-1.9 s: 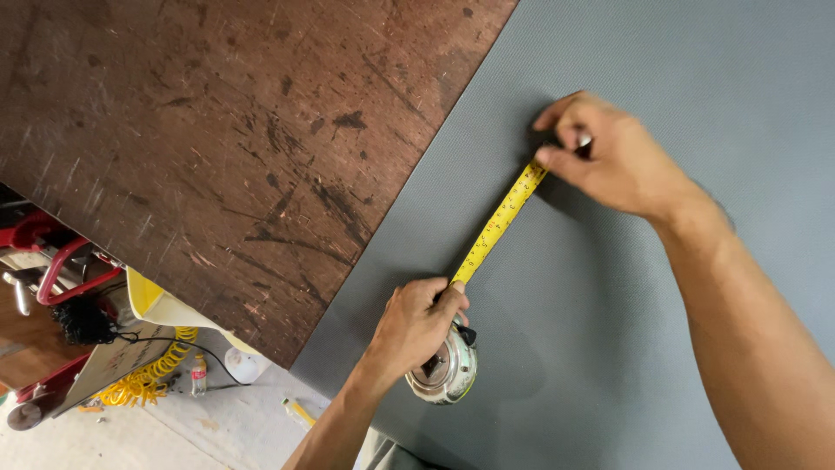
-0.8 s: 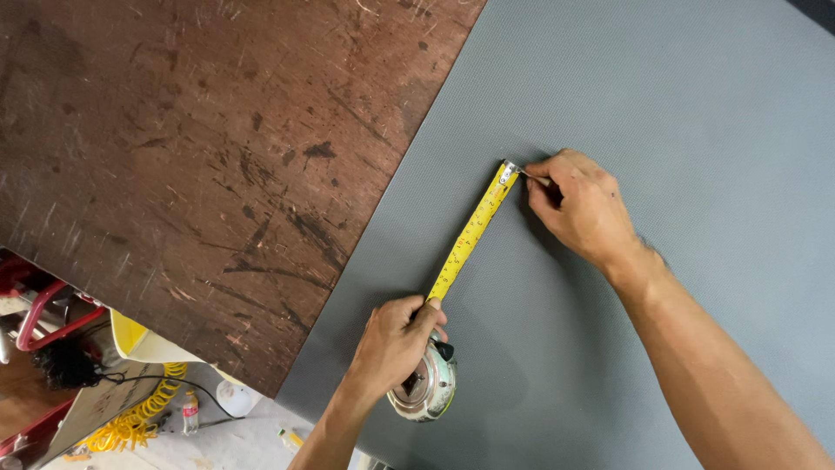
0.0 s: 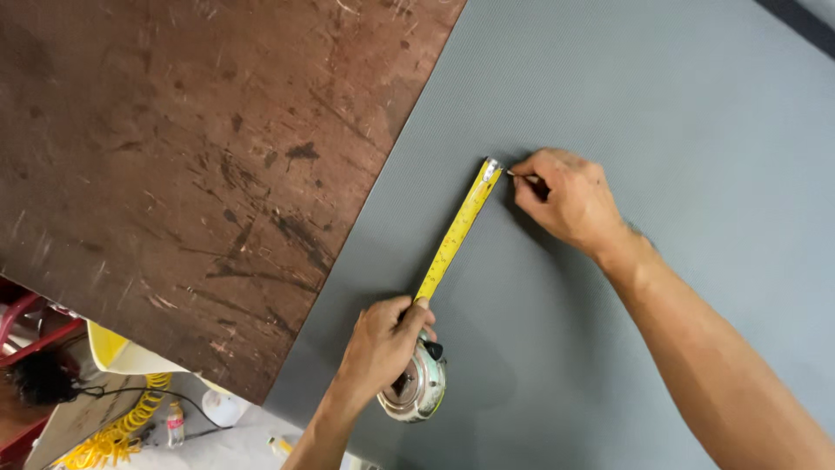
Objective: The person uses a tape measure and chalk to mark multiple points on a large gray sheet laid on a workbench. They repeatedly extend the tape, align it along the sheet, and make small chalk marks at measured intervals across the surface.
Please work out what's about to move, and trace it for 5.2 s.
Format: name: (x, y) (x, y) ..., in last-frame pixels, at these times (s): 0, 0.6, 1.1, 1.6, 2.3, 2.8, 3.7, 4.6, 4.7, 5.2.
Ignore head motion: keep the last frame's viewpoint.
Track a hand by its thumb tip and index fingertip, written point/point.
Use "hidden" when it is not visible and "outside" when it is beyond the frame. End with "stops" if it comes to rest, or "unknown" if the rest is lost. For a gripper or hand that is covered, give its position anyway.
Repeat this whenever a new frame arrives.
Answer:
silver tape measure with yellow blade: (416, 379) (410, 364) (603, 469) (660, 448) (660, 452) outside (659, 460) (661, 458) (659, 457) (654, 451)
white chalk stick: (519, 176) (674, 238) (822, 396) (785, 368) (779, 357) (778, 345) (770, 344) (794, 331) (787, 305) (746, 260)
left hand: (426, 299)/(430, 319) (415, 294)/(431, 313) (604, 396)/(614, 418) (649, 373)/(664, 394) (655, 379)/(666, 400) (660, 392)/(670, 414) (657, 383)/(665, 405) (662, 380)/(668, 401) (657, 382)/(664, 403) (656, 373)/(661, 394)
right hand: (518, 179)/(519, 170) (680, 245)/(671, 238) (823, 403)/(821, 395) (787, 376)/(782, 364) (781, 365)/(777, 352) (778, 353)/(778, 341) (768, 348)/(771, 337) (794, 337)/(809, 322) (786, 308)/(791, 298) (743, 256)/(748, 254)

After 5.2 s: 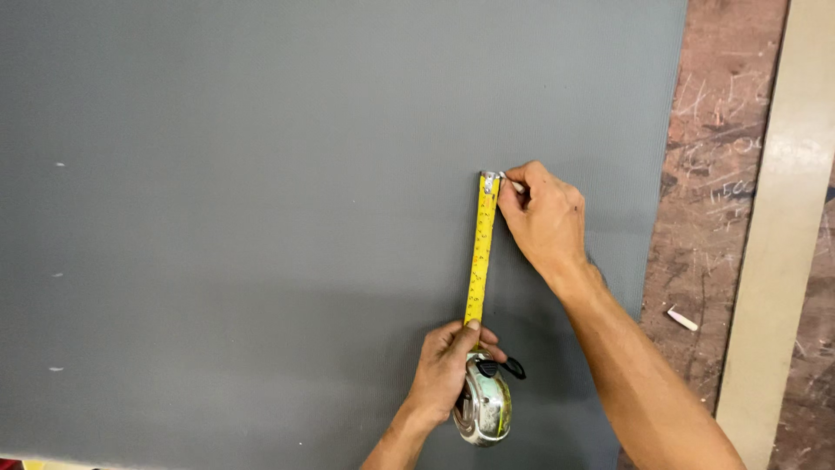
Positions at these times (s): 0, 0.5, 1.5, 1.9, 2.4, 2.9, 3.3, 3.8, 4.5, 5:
silver tape measure with yellow blade: (483, 398) (470, 399) (181, 438) (164, 464) (175, 453) (126, 452) (112, 428) (147, 455) (130, 391) (157, 378)
white chalk stick: (513, 184) (513, 185) (434, 421) (423, 458) (416, 467) (384, 403) (382, 436) (396, 452) (351, 204) (246, 156)
large gray sheet with rolled end: (326, 228) (326, 228) (326, 228) (289, 279) (252, 291) (165, 324) (165, 324) (237, 299) (294, 254) (260, 177)
left hand: (475, 320)/(493, 339) (461, 322)/(480, 339) (162, 384)/(186, 397) (145, 400)/(169, 413) (159, 390)/(179, 404) (109, 381)/(137, 398) (95, 361)/(116, 381) (130, 384)/(151, 408) (91, 331)/(121, 345) (142, 312)/(165, 330)
right hand: (507, 181)/(514, 177) (503, 180)/(513, 177) (437, 428)/(441, 421) (426, 461)/(429, 452) outside/(419, 464) (382, 411)/(393, 399) (378, 440)/(387, 429) (389, 454)/(403, 444) (350, 211)/(362, 173) outside

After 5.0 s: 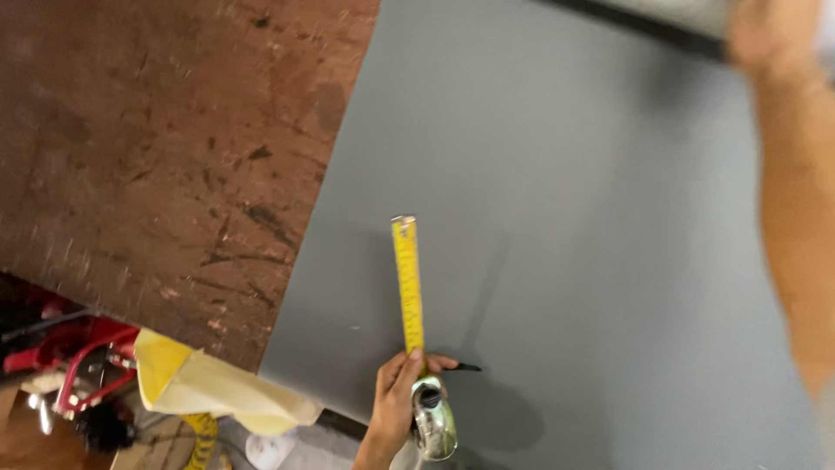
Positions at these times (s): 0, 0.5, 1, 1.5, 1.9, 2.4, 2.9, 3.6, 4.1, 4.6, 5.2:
silver tape measure with yellow blade: (433, 415) (421, 394) (406, 392) (403, 393) (403, 394) (407, 390) (408, 390) (404, 390) (405, 392) (408, 391) (400, 393)
white chalk stick: (596, 233) (506, 180) (452, 192) (452, 196) (448, 184) (451, 179) (453, 182) (450, 180) (471, 154) (468, 188) (468, 190)
large gray sheet with rolled end: (574, 248) (544, 257) stops
left hand: (417, 348)/(435, 368) (419, 321)/(431, 347) (413, 321)/(423, 349) (413, 321)/(425, 349) (414, 318)/(426, 349) (413, 315)/(424, 341) (415, 317)/(427, 332) (411, 317)/(426, 330) (412, 319)/(428, 333) (414, 316)/(430, 329) (405, 319)/(422, 330)
right hand: (701, 20)/outside (510, 191)/(504, 176) (435, 204)/(433, 187) (441, 212)/(435, 203) (445, 201)/(442, 193) (449, 200)/(446, 192) (447, 203)/(446, 198) (444, 203)/(445, 198) (482, 156)/(466, 135) (468, 192)/(471, 185) (464, 197)/(466, 190)

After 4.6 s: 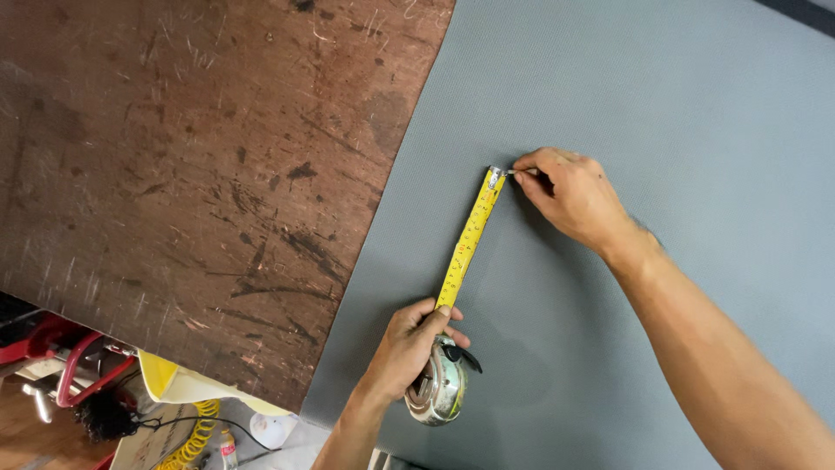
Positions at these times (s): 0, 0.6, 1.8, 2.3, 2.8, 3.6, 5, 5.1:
silver tape measure with yellow blade: (438, 383) (431, 385) outside outside (798, 458) (807, 440) (791, 437) (786, 435)
white chalk stick: (517, 172) (515, 175) outside outside outside outside outside outside
left hand: (446, 305)/(461, 319) (436, 309)/(452, 320) (713, 412)/(727, 429) (761, 396)/(775, 405) (771, 380)/(787, 392) (778, 365)/(795, 378) (765, 363)/(780, 375) (761, 364)/(776, 375)
right hand: (517, 177)/(519, 169) (510, 182)/(513, 174) outside outside outside outside outside outside

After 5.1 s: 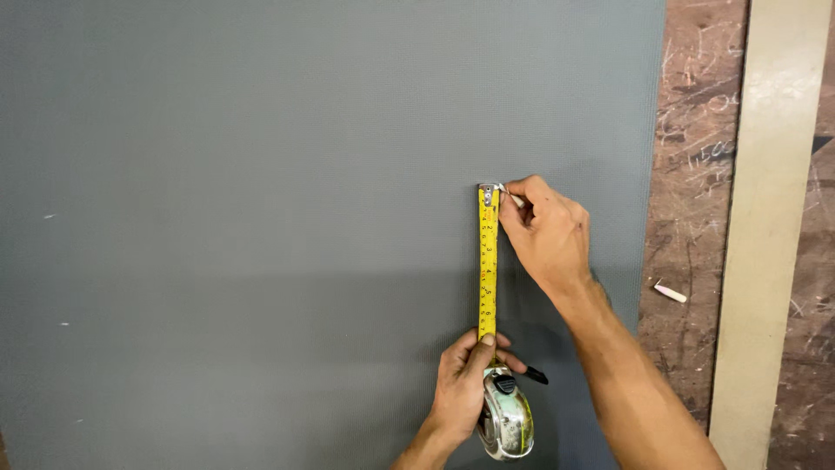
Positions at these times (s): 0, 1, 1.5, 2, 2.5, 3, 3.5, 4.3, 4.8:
silver tape measure with yellow blade: (505, 411) (327, 438) (289, 469) (268, 461) (180, 360) (182, 189) (182, 179) (177, 180) (146, 190)
white chalk stick: (514, 197) (803, 366) (566, 345) (455, 377) (431, 333) (450, 242) (263, 427) (319, 410) (327, 438)
large gray sheet with rolled end: (326, 235) (326, 235) (326, 235) (326, 235) (453, 219) (443, 215) (459, 203) (443, 228) (446, 211)
left hand: (488, 337)/(507, 345) (305, 374)/(329, 383) (251, 416)/(280, 420) (228, 407)/(257, 412) (139, 305)/(177, 300) (102, 134)/(146, 139) (108, 126)/(147, 132) (94, 115)/(139, 123) (60, 126)/(112, 136)
right hand: (505, 195)/(513, 192) (806, 370)/(803, 364) (552, 337)/(548, 316) (445, 365)/(436, 348) (424, 327)/(426, 294) (445, 239)/(449, 199) (259, 428)/(251, 397) (319, 408)/(305, 386) (331, 427)/(325, 402)

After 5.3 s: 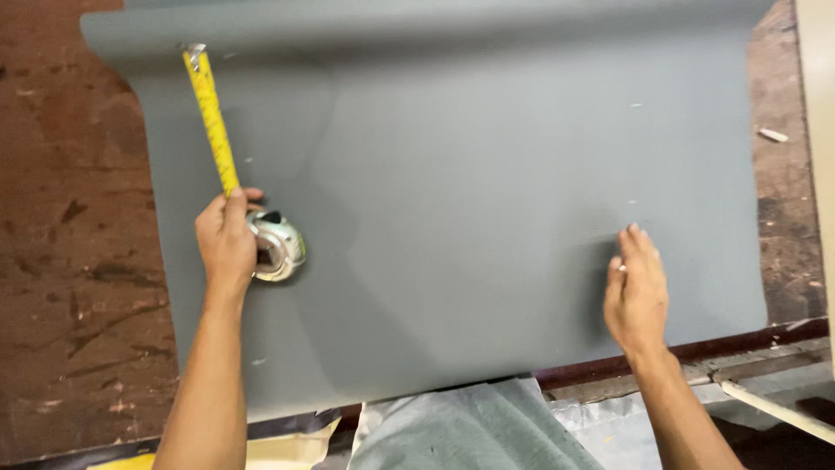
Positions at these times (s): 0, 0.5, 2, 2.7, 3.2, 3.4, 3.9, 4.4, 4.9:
silver tape measure with yellow blade: (274, 244) (278, 274) (293, 275) (293, 263) (305, 187) (300, 180) (311, 170) (309, 159) (315, 170)
white chalk stick: (621, 268) (602, 188) (619, 96) (618, 80) outside outside (360, 1) (301, 54) (300, 58)
large gray sheet with rolled end: (450, 202) (429, 174) (482, 155) (467, 140) stops
left hand: (236, 187)/(259, 196) (242, 221)/(264, 228) (252, 231)/(277, 236) (265, 212)/(289, 227) (279, 140)/(302, 155) (278, 134)/(300, 150) (293, 124)/(315, 141) (301, 116)/(320, 136) (303, 130)/(319, 151)
right hand: (612, 263)/(616, 238) (602, 187)/(606, 162) (615, 92)/(620, 66) (607, 75)/(600, 74) outside outside (346, 2)/(335, 1) (296, 60)/(295, 60) (299, 67)/(300, 67)

